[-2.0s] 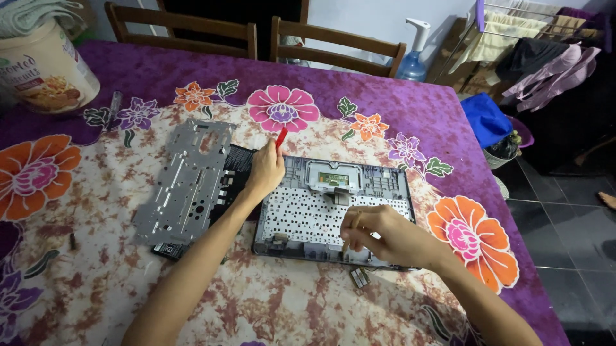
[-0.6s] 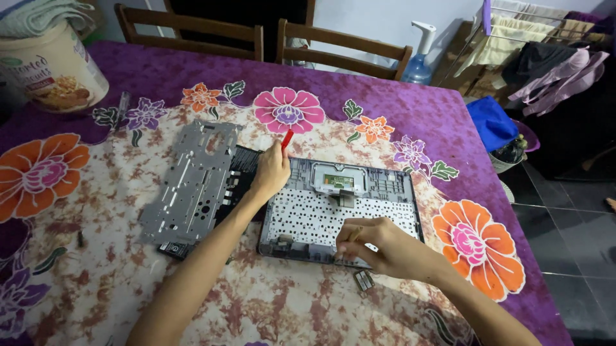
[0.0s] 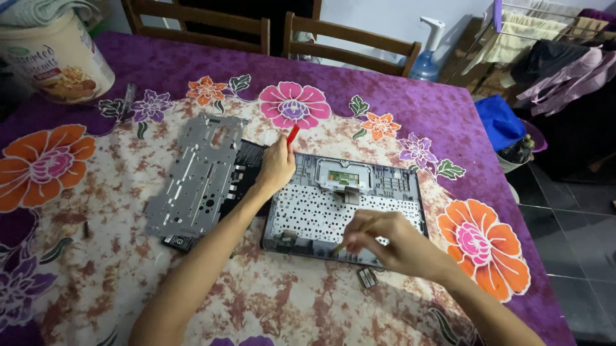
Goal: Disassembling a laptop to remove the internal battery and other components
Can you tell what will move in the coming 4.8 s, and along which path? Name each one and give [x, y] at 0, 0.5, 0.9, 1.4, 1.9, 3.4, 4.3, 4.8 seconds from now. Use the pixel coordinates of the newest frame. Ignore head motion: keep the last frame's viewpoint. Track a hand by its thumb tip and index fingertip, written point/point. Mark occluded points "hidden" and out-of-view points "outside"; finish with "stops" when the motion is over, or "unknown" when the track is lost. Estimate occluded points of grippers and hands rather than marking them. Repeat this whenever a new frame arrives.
thin wooden paintbrush: [357, 234] [352, 239] [351, 236] [350, 237] [344, 233] [315, 222] [280, 211] [285, 204]
right hand: [346, 243]/[351, 258] [340, 248]/[343, 254] [339, 245]/[341, 254] [339, 244]/[341, 254] [335, 238]/[334, 249] [304, 228]/[312, 238] [277, 207]/[276, 220] [279, 203]/[277, 214]

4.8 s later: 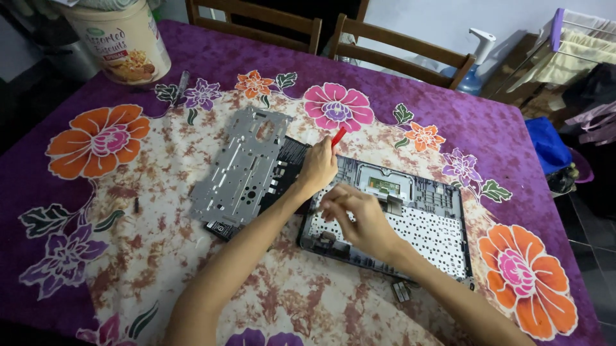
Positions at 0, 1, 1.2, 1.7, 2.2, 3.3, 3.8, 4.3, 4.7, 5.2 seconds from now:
thin wooden paintbrush: [333, 206] [337, 190] [341, 187] [343, 186] [349, 168] [352, 157] [356, 137] [346, 136] [346, 133] [341, 136]
red-handled screwdriver: [338, 137] [338, 139] [337, 138] [337, 139] [324, 129] [322, 124] [309, 119] stops
left hand: [337, 149]/[335, 147] [336, 151]/[334, 149] [336, 151]/[334, 151] [336, 152]/[335, 151] [338, 146]/[333, 145] [324, 128]/[335, 146] [308, 124]/[323, 138] [312, 125]/[322, 131] [318, 127]/[319, 131] [321, 130]/[322, 132]
right hand: [328, 203]/[324, 214] [333, 188]/[330, 199] [335, 188]/[330, 196] [341, 183]/[334, 190] [338, 169]/[339, 176] [348, 155]/[341, 168] [343, 137]/[340, 148] [336, 141]/[337, 147] [338, 136]/[337, 143] [331, 144]/[333, 151]

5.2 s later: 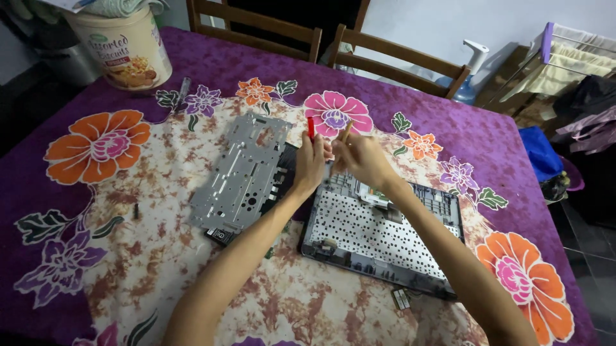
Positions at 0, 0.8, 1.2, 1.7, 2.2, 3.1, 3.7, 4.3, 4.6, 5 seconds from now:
thin wooden paintbrush: [342, 143] [344, 154] [343, 165] [345, 200] [338, 202] [456, 186] [444, 183] [412, 212] [423, 215] [442, 213]
red-handled screwdriver: [311, 130] [312, 130] [311, 131] [311, 130] [315, 130] [342, 138] [308, 160] [311, 202] [307, 206] [307, 206]
perforated grey metal plate: [244, 173] [244, 173] [244, 173] [244, 173] [244, 173] [244, 173] [244, 173] [244, 173] [242, 175] [232, 162]
left hand: [321, 137]/[322, 138] [321, 136]/[322, 139] [319, 136]/[321, 138] [320, 136]/[322, 139] [320, 137]/[322, 139] [348, 156]/[338, 146] [307, 175]/[302, 183] [308, 209]/[299, 205] [282, 192]/[280, 162] [265, 180]/[256, 161]
right hand: [332, 151]/[334, 157] [335, 158]/[338, 166] [336, 170]/[341, 181] [340, 197]/[336, 210] [333, 202]/[327, 215] [451, 185]/[439, 189] [447, 183]/[433, 185] [409, 223]/[406, 220] [421, 226]/[410, 220] [441, 226]/[427, 220]

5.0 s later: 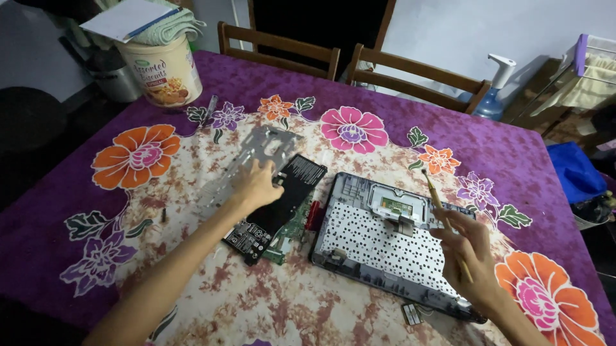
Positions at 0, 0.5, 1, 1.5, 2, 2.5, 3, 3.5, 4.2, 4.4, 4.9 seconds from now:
thin wooden paintbrush: [448, 227] [457, 238] [460, 246] [456, 246] [438, 254] [437, 239] [304, 232] [297, 242] stops
flat black laptop battery: [278, 209] [278, 209] [280, 210] [279, 202] [311, 165] [346, 158] [357, 132] [412, 189] [492, 173] [493, 146] [445, 150]
left hand: [280, 191]/[273, 172] [266, 188]/[265, 161] [325, 194]/[310, 157] [328, 172]/[321, 143] [326, 116]/[337, 78] [384, 133]/[399, 79] [417, 117]/[439, 50] [488, 213]/[531, 164] [572, 181]/outside [511, 105]/[574, 25] [488, 198]/[579, 129]
right hand: [450, 240]/[435, 233] [460, 250]/[446, 242] [463, 258]/[449, 251] [456, 263]/[446, 252] [438, 270]/[434, 263] [445, 260]/[438, 249] [324, 233]/[298, 225] [548, 145]/[486, 163] [563, 178]/[514, 180] [504, 191]/[429, 185] [590, 150]/[510, 138]

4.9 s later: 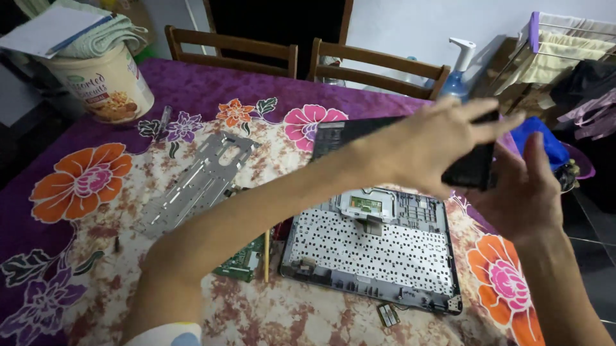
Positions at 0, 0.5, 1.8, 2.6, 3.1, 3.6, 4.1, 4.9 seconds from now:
flat black laptop battery: [399, 144] [389, 191] [376, 199] [375, 203] [374, 203] [371, 204] stops
left hand: [447, 189]/[524, 111] [443, 230]/[485, 165] [300, 207]/[306, 197] [303, 209]/[304, 201] stops
right hand: [534, 134]/[462, 126] [449, 194]/[442, 189] [430, 199]/[426, 199] [432, 210]/[433, 202] [431, 238]/[431, 200] [440, 240]/[439, 195] [434, 245]/[432, 197] [433, 247]/[431, 199]

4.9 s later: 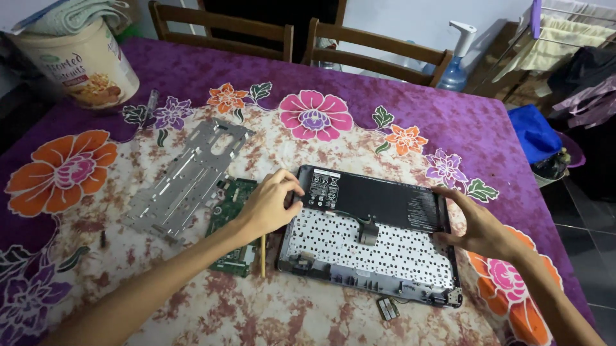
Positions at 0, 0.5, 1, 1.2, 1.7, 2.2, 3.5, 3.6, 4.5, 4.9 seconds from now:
right hand: [435, 240]/[433, 190] [421, 236]/[416, 185] [424, 241]/[417, 192] [421, 242]/[415, 192] [419, 238]/[416, 185] [422, 227]/[418, 179] [426, 229]/[421, 190] [426, 229]/[421, 190] [422, 231]/[418, 188] [421, 231]/[416, 190]

